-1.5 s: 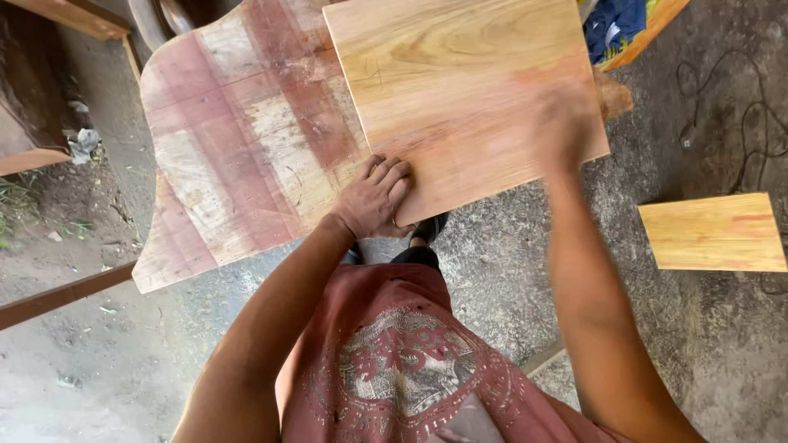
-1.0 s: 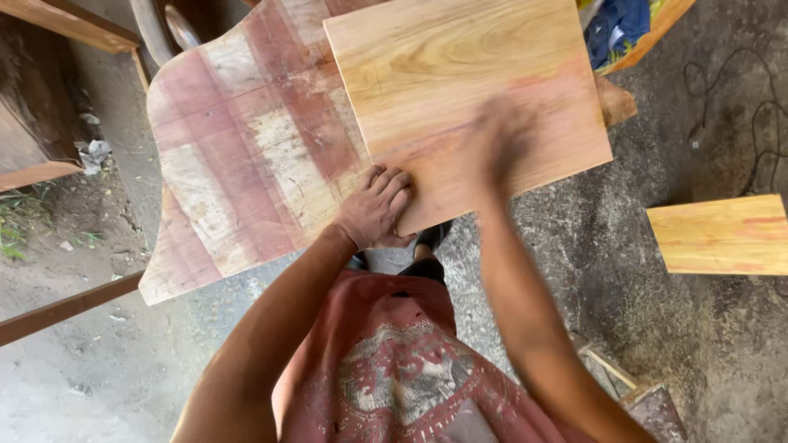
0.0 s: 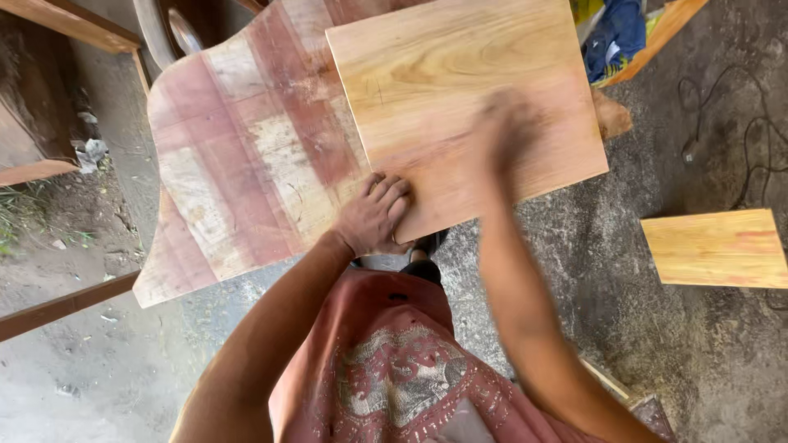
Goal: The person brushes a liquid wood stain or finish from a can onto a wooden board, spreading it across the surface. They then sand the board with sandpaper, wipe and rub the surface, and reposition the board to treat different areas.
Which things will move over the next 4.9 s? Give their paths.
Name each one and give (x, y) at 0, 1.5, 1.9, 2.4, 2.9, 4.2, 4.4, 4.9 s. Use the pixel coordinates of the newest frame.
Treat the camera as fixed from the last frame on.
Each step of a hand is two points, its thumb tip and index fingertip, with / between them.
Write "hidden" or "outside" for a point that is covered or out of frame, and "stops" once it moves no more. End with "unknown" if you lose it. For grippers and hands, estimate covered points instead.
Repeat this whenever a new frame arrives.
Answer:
worn cream sandpaper scrap: (507, 108) (597, 97) (544, 124) (599, 111) (524, 161) (568, 147) (530, 147) (430, 157)
right hand: (489, 101)/(495, 91) (567, 101)/(571, 94) (542, 114)/(546, 106) (563, 119)/(568, 107) (525, 166)/(528, 152) (548, 139)/(545, 133) (515, 144)/(531, 131) (465, 138)/(467, 127)

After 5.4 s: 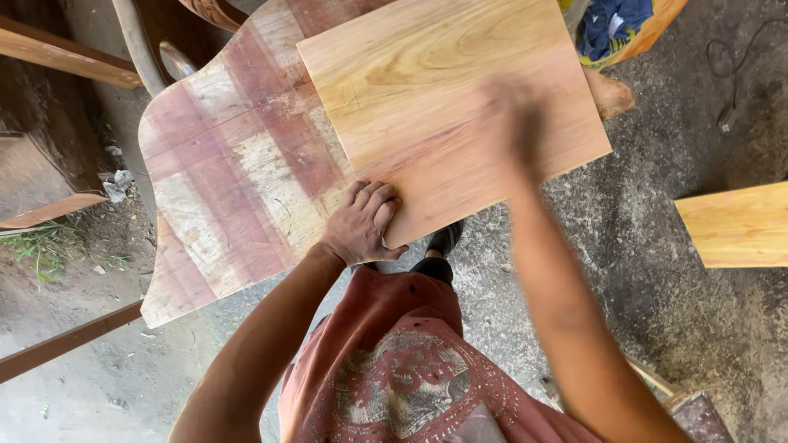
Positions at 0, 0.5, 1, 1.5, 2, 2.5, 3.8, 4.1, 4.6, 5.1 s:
light rectangular wooden board: (456, 116) (454, 112) (455, 99) (451, 95) (450, 100) (451, 94) (421, 97) (431, 103) stops
worn cream sandpaper scrap: (507, 94) (558, 53) (452, 75) (321, 121) (711, 92) (679, 184) (572, 149) (577, 118) outside outside
left hand: (401, 249)/(394, 198) (404, 250)/(396, 198) (405, 254)/(394, 199) (400, 263)/(384, 199) (408, 223)/(383, 189) (433, 154)/(377, 130) (379, 193)/(334, 197) (525, 125)/(477, 98) (542, 168)/(532, 171) (573, 206)/(556, 207)
right hand: (490, 93)/(489, 86) (548, 51)/(550, 48) (507, 27)/(504, 17) (337, 94)/(335, 83) (689, 92)/(689, 90) (670, 193)/(669, 180) (582, 156)/(563, 156) (593, 117)/(582, 114) outside outside

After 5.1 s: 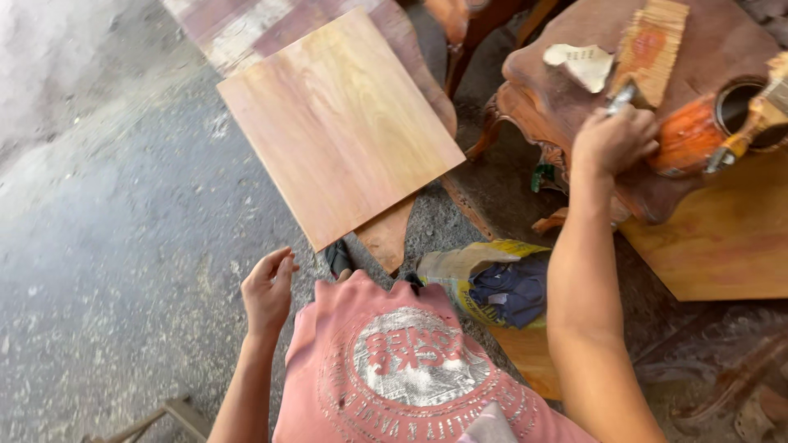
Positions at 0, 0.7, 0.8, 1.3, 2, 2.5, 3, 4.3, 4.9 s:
light rectangular wooden board: (341, 126) (341, 126) (341, 126) (341, 126) (341, 126) (361, 135) (356, 134) (352, 135) (362, 137)
folded dark grey sandpaper: (622, 98) (446, 227) (446, 223) (359, 232) (305, 206) (299, 176) (237, 102) (304, 183) (244, 108)
left hand: (289, 258)/(288, 249) (387, 215)/(393, 216) (362, 211)/(378, 218) (348, 235)/(348, 218) (294, 204)/(314, 191) (299, 179)/(313, 158) (273, 136)/(276, 115) (301, 178)/(319, 157) (270, 133)/(270, 109)
right hand: (599, 112)/(629, 104) (462, 210)/(449, 217) (454, 211)/(443, 212) (367, 240)/(361, 234) (318, 206)/(316, 193) (369, 175)/(392, 137) (365, 172)/(386, 134) (365, 175)/(386, 137) (387, 171)/(398, 137)

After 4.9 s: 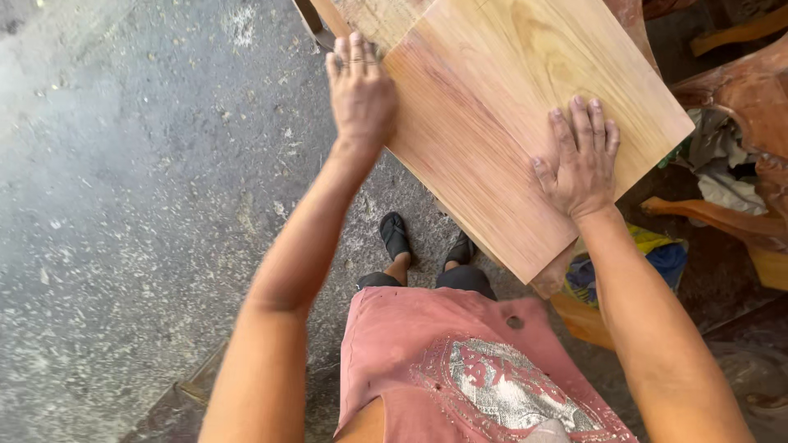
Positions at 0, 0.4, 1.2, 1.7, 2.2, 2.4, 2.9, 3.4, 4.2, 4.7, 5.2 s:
light rectangular wooden board: (523, 117) (521, 127) (519, 124) (521, 117) (528, 131) (528, 131) (536, 115) (524, 135) (503, 157) (501, 149) (505, 139)
folded dark grey sandpaper: (352, 55) (336, 75) (377, 145) (428, 262) (412, 248) (422, 225) (541, 231) (442, 155) (422, 82) (428, 99) (507, 146)
left hand: (374, 86)/(375, 48) (361, 87)/(342, 59) (374, 133)/(355, 116) (423, 268)/(431, 259) (395, 243)/(396, 230) (411, 214)/(416, 195) (381, 139)/(384, 85) (448, 22)/outside (452, 23)/(476, 12) (449, 33)/(476, 6) (445, 19)/(472, 1)
right hand: (536, 158)/(558, 110) (542, 154)/(563, 106) (526, 151)/(546, 99) (517, 156)/(538, 126) (414, 251)/(402, 235) (441, 229)/(424, 212) (526, 245)/(545, 230) (438, 176)/(445, 147) (395, 97)/(416, 83) (429, 122)/(431, 113) (487, 132)/(508, 123)

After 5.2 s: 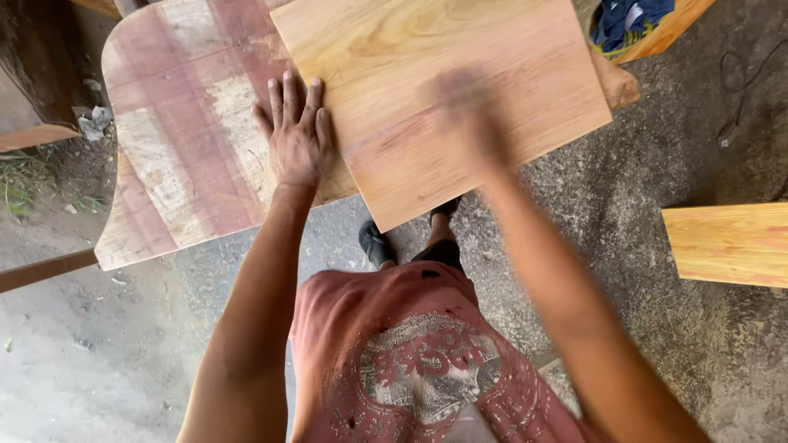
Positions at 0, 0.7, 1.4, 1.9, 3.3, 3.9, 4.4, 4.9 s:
light rectangular wooden board: (443, 84) (446, 83) (448, 71) (446, 66) (442, 69) (440, 74) stops
folded dark grey sandpaper: (456, 86) (398, 55) outside outside (397, 17) outside (407, 73) (469, 107)
left hand: (325, 110)/(317, 80) (353, 127)/(300, 80) (371, 145)/(304, 86) (370, 142)/(304, 87) (363, 149)/(298, 91) (359, 146)/(294, 86) (358, 140)/(291, 84) (348, 129)/(293, 82)
right hand: (436, 103)/(434, 78) (400, 64)/(397, 27) (455, 1)/outside (401, 2)/outside outside (494, 0)/outside (428, 82)/(419, 50) (482, 98)/(496, 70)

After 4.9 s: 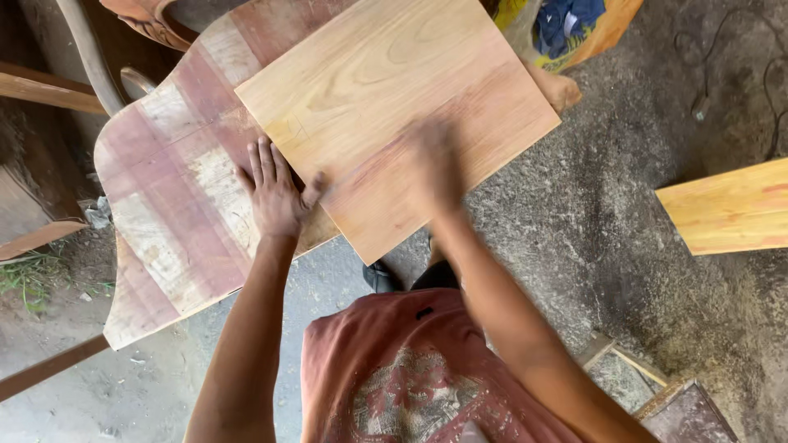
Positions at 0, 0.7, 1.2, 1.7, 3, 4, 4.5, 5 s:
light rectangular wooden board: (399, 113) (399, 118) (398, 120) (393, 124) (389, 99) stops
folded dark grey sandpaper: (433, 135) (504, 60) (488, 142) (432, 199) (371, 67) (287, 114) (347, 62) (344, 97)
left hand: (325, 176)/(269, 144) (304, 166)/(269, 143) (305, 169)/(269, 145) (302, 166)/(266, 143) (311, 184)/(289, 171) stops
right hand: (443, 125)/(450, 98) (461, 100)/(453, 75) (484, 158)/(483, 133) (452, 194)/(450, 176) (365, 98)/(333, 98) (327, 124)/(299, 121) (336, 104)/(312, 98) (344, 121)/(319, 114)

